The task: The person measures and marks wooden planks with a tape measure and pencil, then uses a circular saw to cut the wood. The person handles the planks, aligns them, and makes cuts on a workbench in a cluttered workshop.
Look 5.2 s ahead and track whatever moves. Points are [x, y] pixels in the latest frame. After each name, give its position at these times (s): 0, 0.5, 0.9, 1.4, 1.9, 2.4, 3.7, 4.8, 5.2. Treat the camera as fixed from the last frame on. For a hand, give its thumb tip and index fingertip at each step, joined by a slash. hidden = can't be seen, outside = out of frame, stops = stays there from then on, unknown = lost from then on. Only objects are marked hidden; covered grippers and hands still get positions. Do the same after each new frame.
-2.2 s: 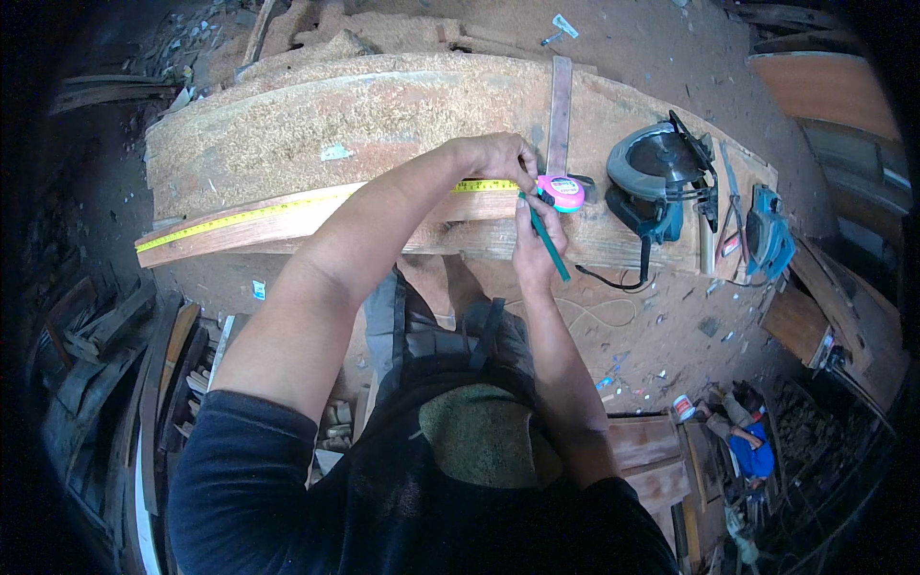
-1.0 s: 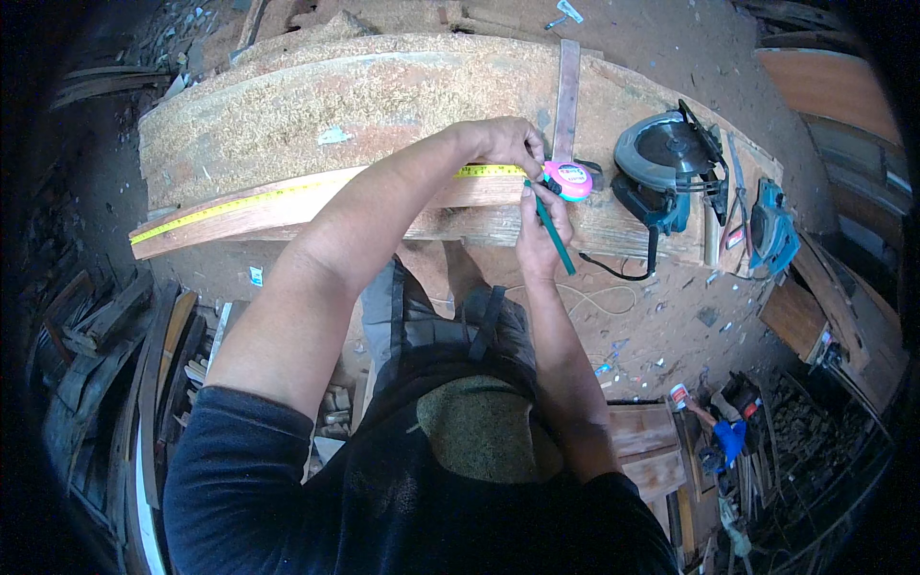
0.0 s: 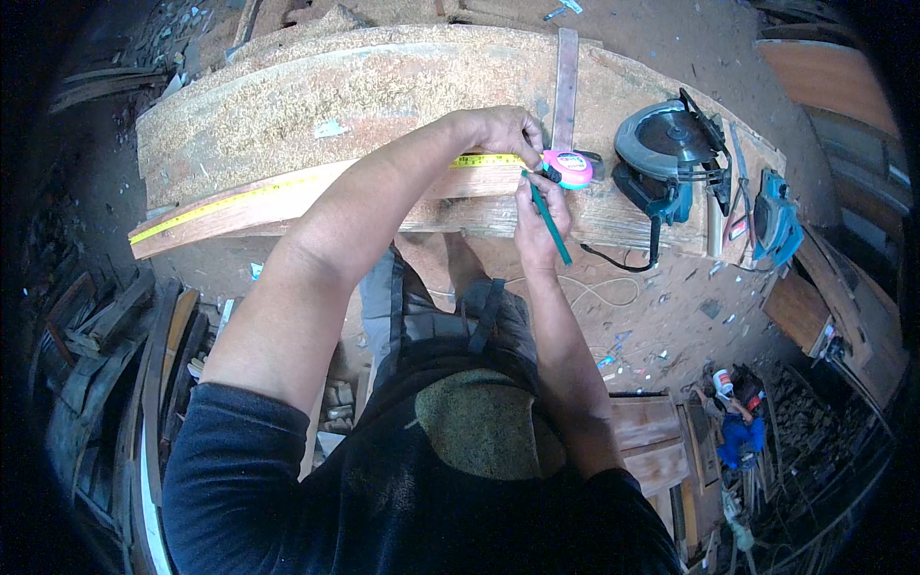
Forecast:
pink tape measure: [569, 168] [569, 168] [567, 168] [569, 146] [473, 222] [528, 251] hidden [580, 219] [580, 219]
green carpenter pencil: [549, 221] [549, 222] [579, 268] [616, 137] [517, 186] [569, 225] hidden [520, 150] [519, 151]
long wooden plank: [296, 200] [296, 200] [296, 200] [296, 200] [296, 200] [296, 200] [224, 230] [226, 216] [239, 217]
left hand: [538, 170]/[532, 162] [537, 171]/[531, 163] [537, 169]/[532, 161] [509, 140]/[502, 123] [389, 248]/[377, 239] [478, 269]/[473, 247] [215, 212]/[237, 216] [187, 231]/[204, 213] [185, 231]/[203, 213]
right hand: [524, 184]/[531, 179] [523, 184]/[531, 178] [573, 224]/[574, 213] [572, 143]/[576, 133] [476, 218]/[480, 196] [535, 246]/[538, 234] [532, 133]/[523, 144] [521, 157]/[506, 162] [518, 157]/[504, 163]

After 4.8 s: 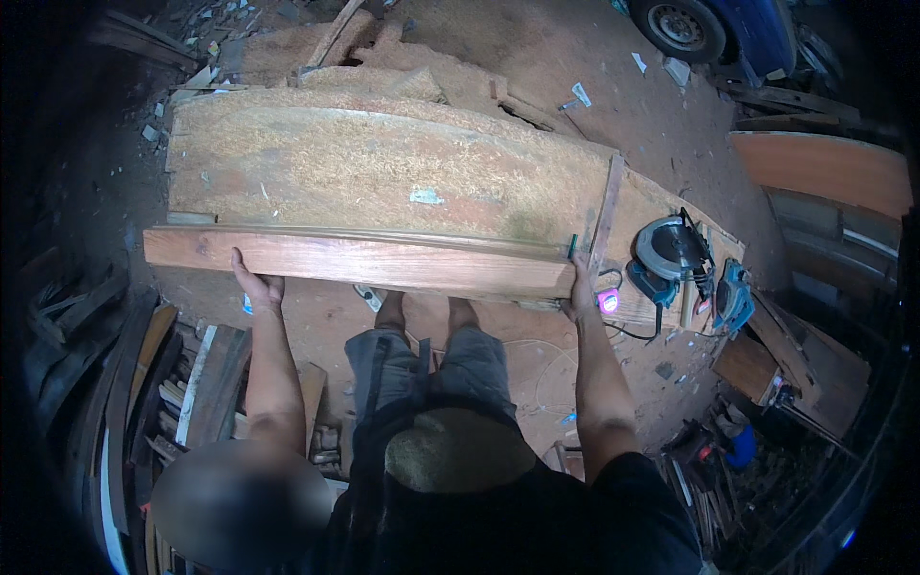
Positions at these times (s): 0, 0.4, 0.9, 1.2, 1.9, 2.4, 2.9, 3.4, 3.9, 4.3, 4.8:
green carpenter pencil: [572, 246] [569, 245] [584, 282] [508, 270] [257, 238] [245, 250] [250, 232] [245, 226] [245, 227] [243, 235] [241, 234]
long wooden plank: [367, 262] [374, 265] [356, 295] [331, 303] [208, 310] [171, 311] [175, 293] stops
stack of wooden planks: [371, 234] [373, 236] [366, 261] [364, 257] [233, 265] [215, 257] [222, 247] stops
left hand: [233, 249]/[252, 234] [232, 248]/[249, 233] [252, 269]/[272, 252] [278, 268]/[296, 248] [247, 263]/[253, 259] [218, 273]/[226, 261] [226, 260]/[232, 260] [219, 259]/[228, 257] stops
right hand: [576, 253]/[556, 252] [571, 252]/[552, 252] [584, 291]/[569, 289] [587, 285]/[589, 294] [266, 262]/[269, 225] [253, 268]/[245, 240] [261, 263]/[256, 222] [256, 259]/[253, 217] [256, 260]/[254, 217] [253, 262]/[251, 225] [253, 256]/[249, 229]

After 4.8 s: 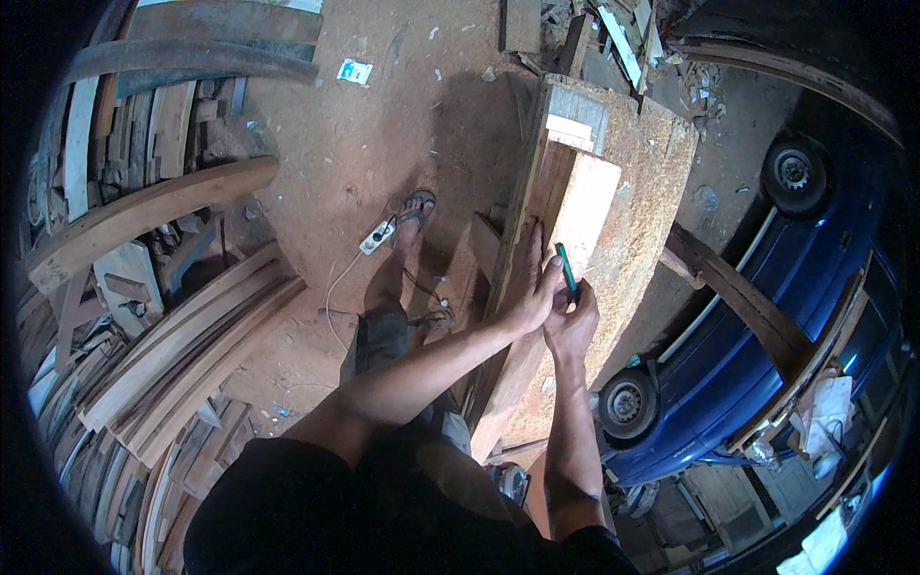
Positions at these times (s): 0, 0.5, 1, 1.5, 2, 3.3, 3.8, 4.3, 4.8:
green carpenter pencil: [566, 270] [591, 251] [592, 249] [595, 244] [596, 233] [603, 220] [607, 215] [609, 206] [613, 203]
long wooden plank: [578, 234] [571, 243] [570, 241] [545, 324] [537, 325] [541, 310] [542, 303] stops
stack of wooden planks: [546, 204] [545, 201] [546, 200] [543, 198] [541, 189] [502, 325] stops
left hand: [559, 260]/[535, 223] [558, 257]/[536, 223] [563, 254]/[539, 224] [564, 253]/[538, 221] [560, 241]/[532, 210] [551, 210]/[532, 187] [558, 205]/[535, 181] [564, 191]/[536, 174] [572, 187]/[544, 173]
right hand: [544, 294]/[570, 286] [567, 260]/[571, 266] [568, 259]/[572, 263] [568, 254]/[572, 258] [566, 243]/[570, 245] [564, 231]/[572, 221] [567, 224]/[574, 216] [569, 216]/[576, 210] [574, 212]/[579, 206]

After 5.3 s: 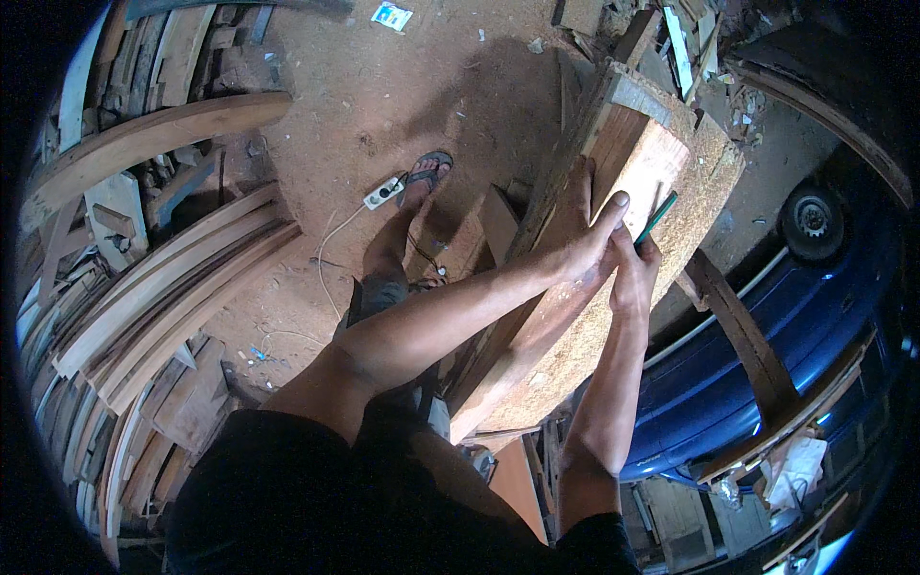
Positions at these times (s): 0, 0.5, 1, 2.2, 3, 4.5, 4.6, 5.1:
green carpenter pencil: [657, 217] [685, 171] [696, 127] [691, 150] [580, 358] [462, 424] [459, 423] [418, 429]
long wooden plank: [565, 300] [580, 281] [580, 275] [583, 274] [569, 296] [478, 403] [472, 394] [479, 416]
stack of wooden planks: [517, 316] [546, 260] [545, 255] [529, 296] [525, 269] [494, 376] [489, 364] [493, 384]
left hand: [624, 196]/[583, 162] [583, 128]/[596, 125] [601, 92]/[612, 100] [643, 170]/[600, 126] [642, 130]/[624, 108] [474, 372]/[484, 352] [470, 374]/[474, 352] [463, 377]/[510, 362]
right hand: [616, 220]/[618, 212] [673, 183]/[653, 173] [687, 142]/[655, 123] [667, 167]/[648, 158] [565, 364]/[558, 359] [454, 428]/[450, 423] [453, 429]/[453, 423] [438, 435]/[428, 419]

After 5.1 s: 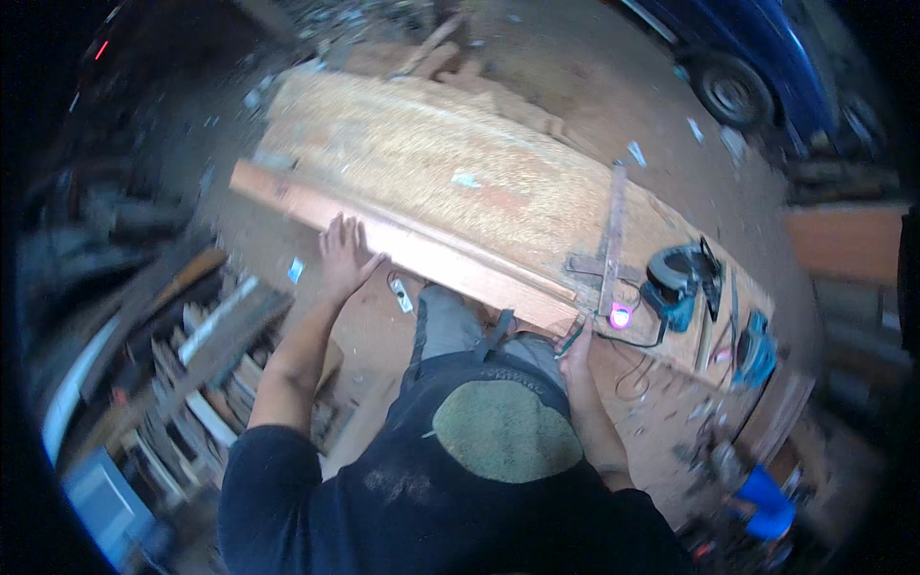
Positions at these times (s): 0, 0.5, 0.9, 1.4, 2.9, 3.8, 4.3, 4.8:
green carpenter pencil: [571, 338] hidden hidden hidden [613, 289] [539, 342] [543, 335] [572, 361]
long wooden plank: [410, 250] [363, 226] [356, 218] [394, 191] [482, 231] [521, 239] stops
stack of wooden planks: [420, 230] [372, 204] [364, 193] [406, 171] [517, 235] stops
wooden T-square: [614, 244] [614, 244] [614, 244] [614, 244] [617, 246] [569, 287] [573, 279] [572, 277]
left hand: [384, 258]/[356, 218] [291, 200]/[318, 201] [301, 195]/[326, 190] [318, 153]/[347, 162] [450, 244]/[481, 206] [524, 297]/[557, 268] [526, 303]/[570, 278] [523, 301]/[571, 278]
right hand: [592, 316]/[567, 321] [587, 331]/[570, 314] [588, 331]/[574, 317] [581, 329]/[565, 322] [601, 294]/[611, 299] [524, 338]/[543, 339] [529, 333]/[545, 338] [572, 351]/[564, 345]

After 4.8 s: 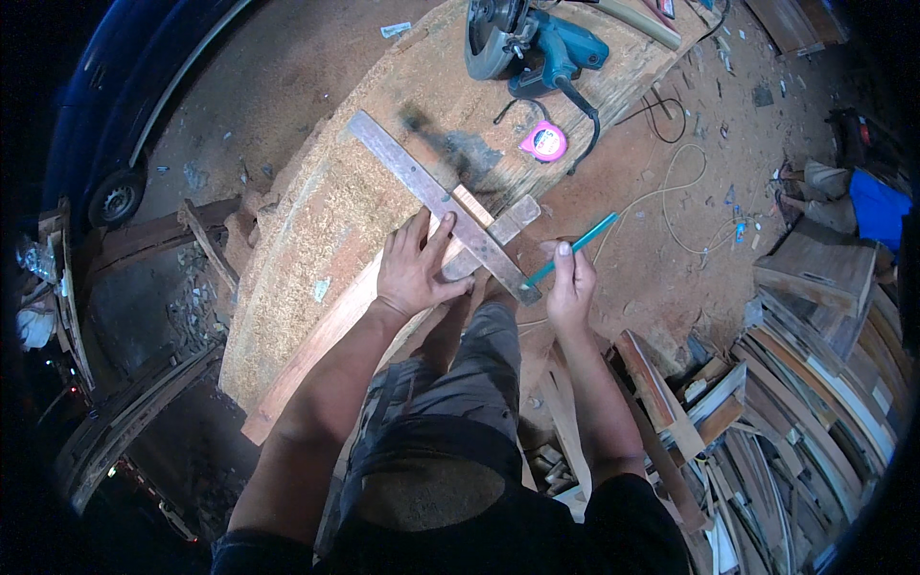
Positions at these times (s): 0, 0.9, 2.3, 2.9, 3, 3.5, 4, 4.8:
pink tape measure: [545, 141] [545, 141] [545, 141] [545, 141] [545, 141] [545, 142] [544, 144] [361, 366]
green carpenter pencil: [572, 249] [506, 193] [512, 236] [434, 86] [442, 90] [516, 112] [530, 145] [349, 347]
long wooden plank: [355, 302] [355, 302] [355, 302] [325, 280] [304, 278] [304, 269] [310, 259] [292, 289]
wooden T-square: [450, 210] [445, 208] [447, 208] [417, 102] stops
left hand: [466, 284]/[450, 213] [463, 284]/[450, 214] [439, 299]/[413, 240] [317, 342]/[302, 303] [305, 335]/[285, 296] [297, 316]/[287, 274] [306, 294]/[291, 266] [329, 366]/[337, 360]
right hand: [556, 247]/[545, 250] [478, 194]/[479, 191] [511, 249]/[518, 244] [452, 111]/[463, 110] [463, 117]/[470, 114] [515, 125]/[525, 126] [536, 157]/[555, 123] [364, 395]/[365, 334]

